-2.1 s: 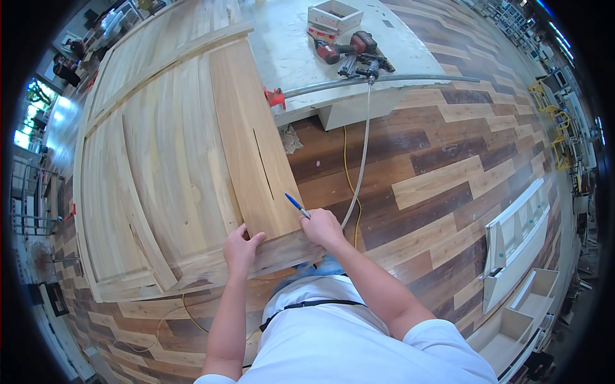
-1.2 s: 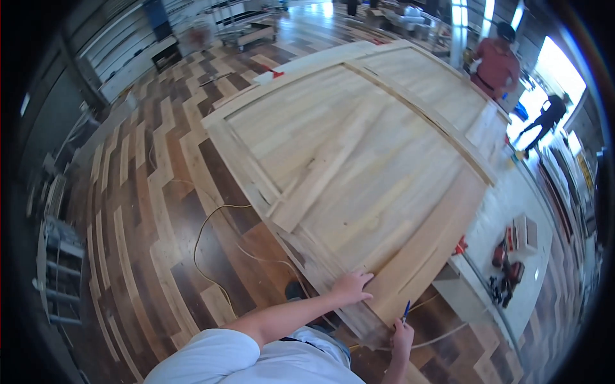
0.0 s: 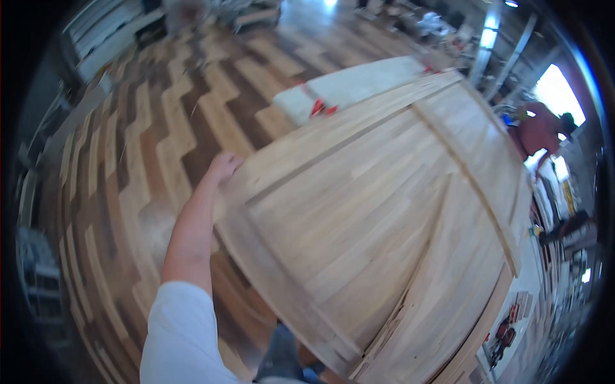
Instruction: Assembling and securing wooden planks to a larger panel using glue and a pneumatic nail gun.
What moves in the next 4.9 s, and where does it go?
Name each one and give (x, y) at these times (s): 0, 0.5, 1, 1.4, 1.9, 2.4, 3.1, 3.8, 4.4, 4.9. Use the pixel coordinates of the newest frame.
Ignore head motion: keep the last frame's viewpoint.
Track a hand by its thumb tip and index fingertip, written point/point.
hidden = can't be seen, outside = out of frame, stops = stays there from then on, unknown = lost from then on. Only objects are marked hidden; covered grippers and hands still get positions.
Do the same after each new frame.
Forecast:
blue ballpoint pen: hidden (332, 383) (277, 264) (299, 229) (243, 271) outside outside outside outside outside
L-shaped plywood guide block: (271, 178) (275, 199) (277, 214) (287, 216) (217, 230) (255, 366) outside outside outside outside
left hand: (241, 158)/(235, 164) (213, 332)/(211, 330) (201, 296)/(197, 282) (173, 268)/(174, 257) (185, 286)/(186, 275) (225, 357)/(236, 351) outside outside outside outside
right hand: outside (314, 372)/(311, 371) (269, 265)/(271, 269) (292, 230)/(300, 236) (240, 271)/(239, 278) outside/(231, 376) outside outside outside outside

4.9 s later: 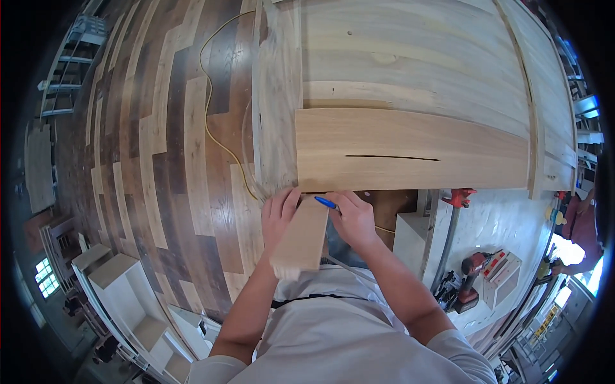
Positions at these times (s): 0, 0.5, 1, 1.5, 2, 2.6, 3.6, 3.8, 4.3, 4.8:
blue ballpoint pen: (332, 205) (350, 206) (335, 122) (331, 131) (335, 136) (342, 147) (344, 145) (344, 145) (343, 147) (380, 131)
L-shaped plywood guide block: (303, 235) (323, 223) (325, 223) (325, 226) (320, 220) (328, 226) (325, 223) (325, 223) (326, 222) (320, 226)
right hand: (330, 208)/(328, 198) (342, 203)/(344, 195) (345, 130)/(340, 109) (349, 136)/(335, 116) (353, 136)/(334, 117) (351, 137)/(333, 124) (354, 137)/(334, 124) (353, 137)/(334, 123) (352, 137)/(333, 124) (357, 132)/(352, 122)

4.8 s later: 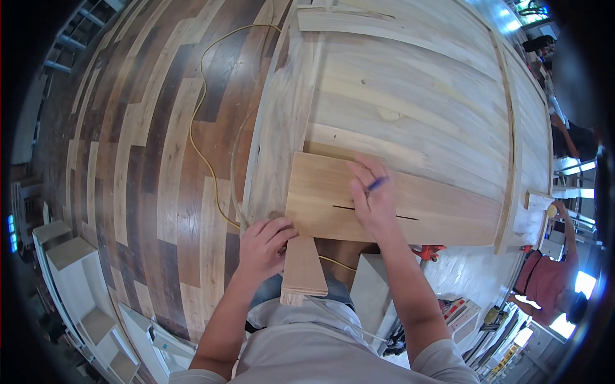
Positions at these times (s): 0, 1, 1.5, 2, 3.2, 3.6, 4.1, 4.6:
blue ballpoint pen: (373, 186) (348, 161) (330, 140) (385, 203) (449, 283) (450, 274) (471, 240) (459, 277)
wide tan plank with a dark slit: (406, 205) (410, 208) (410, 208) (410, 208) (442, 207) (438, 202) (469, 214) (459, 210)
L-shaped plywood guide block: (303, 268) (304, 266) (304, 267) (304, 266) (459, 290) (473, 292) stops
left hand: (291, 244)/(293, 232) (291, 245)/(294, 233) (290, 244)/(294, 235) (289, 245)/(294, 232) (390, 202)/(405, 163) (405, 181)/(390, 162) (437, 187)/(426, 170) (436, 188)/(439, 165)
right hand: (351, 183)/(348, 172) (332, 154)/(333, 127) (305, 138)/(311, 148) (363, 190)/(359, 191) (448, 275)/(438, 280) (452, 268)/(449, 271) (471, 235)/(463, 238) (461, 269)/(455, 277)

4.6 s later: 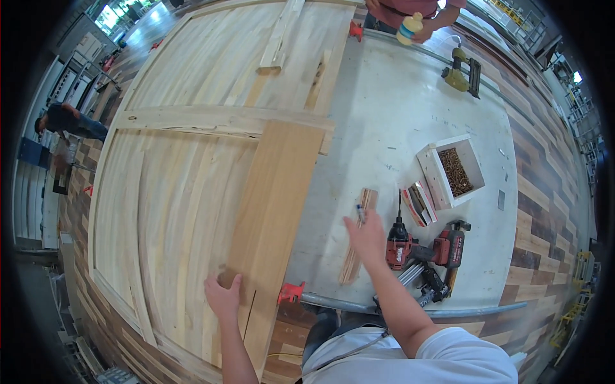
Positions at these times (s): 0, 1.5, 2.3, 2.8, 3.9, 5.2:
blue ballpoint pen: (360, 213) (355, 172) (382, 160) (324, 56) (266, 91) (429, 196)
wide tan plank with a dark slit: (271, 221) (270, 210) (274, 208) (281, 224) (292, 225) (276, 216)
L-shaped plywood guide block: (357, 240) (345, 147) (340, 141) (341, 140) (347, 137) (394, 188)
left hand: (237, 276)/(217, 273) (330, 167)/(311, 142) (329, 165)/(314, 139) (328, 160)/(314, 137) (328, 151)/(319, 137) (240, 276)/(231, 280)
right hand: (344, 218)/(361, 216) (343, 168)/(347, 167) (373, 159)/(373, 156) (316, 48)/(323, 60) (260, 94)/(269, 93) (431, 174)/(429, 177)

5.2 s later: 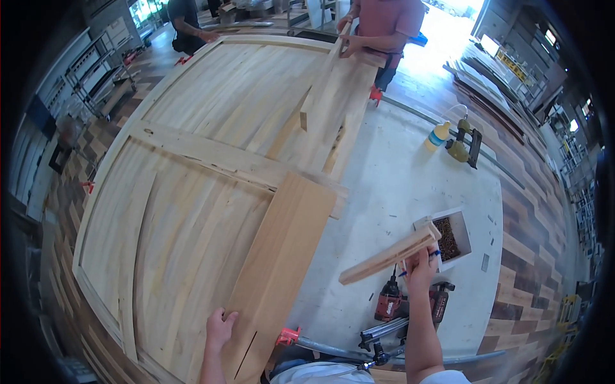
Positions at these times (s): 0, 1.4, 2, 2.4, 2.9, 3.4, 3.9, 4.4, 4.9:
blue ballpoint pen: (421, 263) (417, 290) (408, 267) (397, 271) (408, 262) (392, 259) (377, 180) (362, 186) (363, 188)
wide tan plank with a dark slit: (279, 264) (338, 180) (339, 163) (330, 174) (330, 171) (330, 169) stops
L-shaped plywood guide block: (392, 255) (382, 291) (372, 279) (365, 274) (386, 250) (382, 250) (366, 167) (349, 172) (355, 174)
left hand: (236, 314)/(227, 316) (310, 193)/(298, 180) (288, 217)/(286, 230) (277, 230)/(277, 243) (289, 228)/(280, 224) (286, 221)/(281, 222) (268, 220)/(265, 222) (282, 234)/(265, 214) (307, 249)/(283, 211)
right hand: (425, 244)/(422, 247) (411, 279)/(409, 283) (399, 262)/(396, 264) (391, 259)/(390, 261) (402, 251)/(403, 251) (380, 253)/(383, 247) (368, 175)/(373, 178) (352, 187)/(354, 187) (351, 189)/(352, 189)

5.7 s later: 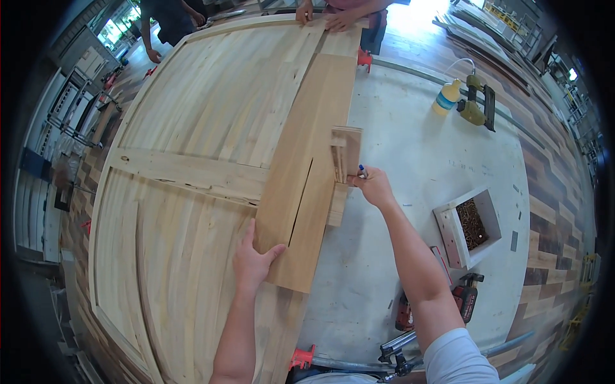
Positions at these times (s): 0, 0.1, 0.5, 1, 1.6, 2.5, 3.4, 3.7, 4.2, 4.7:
blue ballpoint pen: (363, 172) (363, 172) (361, 172) (366, 174) (376, 173) (443, 179) (267, 145) (267, 139) (415, 183) (378, 172)
wide tan plank with a dark slit: (307, 161) (307, 161) (308, 159) (308, 163) (304, 162) (310, 170) (313, 176) (311, 175) (313, 159) (305, 151)
L-shaped plywood guide block: (345, 154) (342, 153) (343, 153) (354, 153) (371, 146) (374, 145) (381, 136) (382, 134) (375, 145) (366, 149)
left hand: (284, 248)/(250, 221) (283, 248)/(249, 220) (282, 249)/(250, 220) (291, 247)/(259, 217) (354, 179)/(337, 171) (354, 177)/(339, 167) (352, 170)/(339, 159) (350, 175)/(339, 165) (353, 175)/(342, 166) (356, 180)/(338, 169)
right hand: (351, 178)/(352, 175) (350, 178)/(352, 176) (349, 178)/(355, 180) (352, 180)/(354, 177) (366, 178)/(362, 176) (453, 166)/(440, 164) (258, 151)/(271, 146) (254, 142)/(269, 141) (401, 174)/(402, 153) (363, 169)/(361, 168)

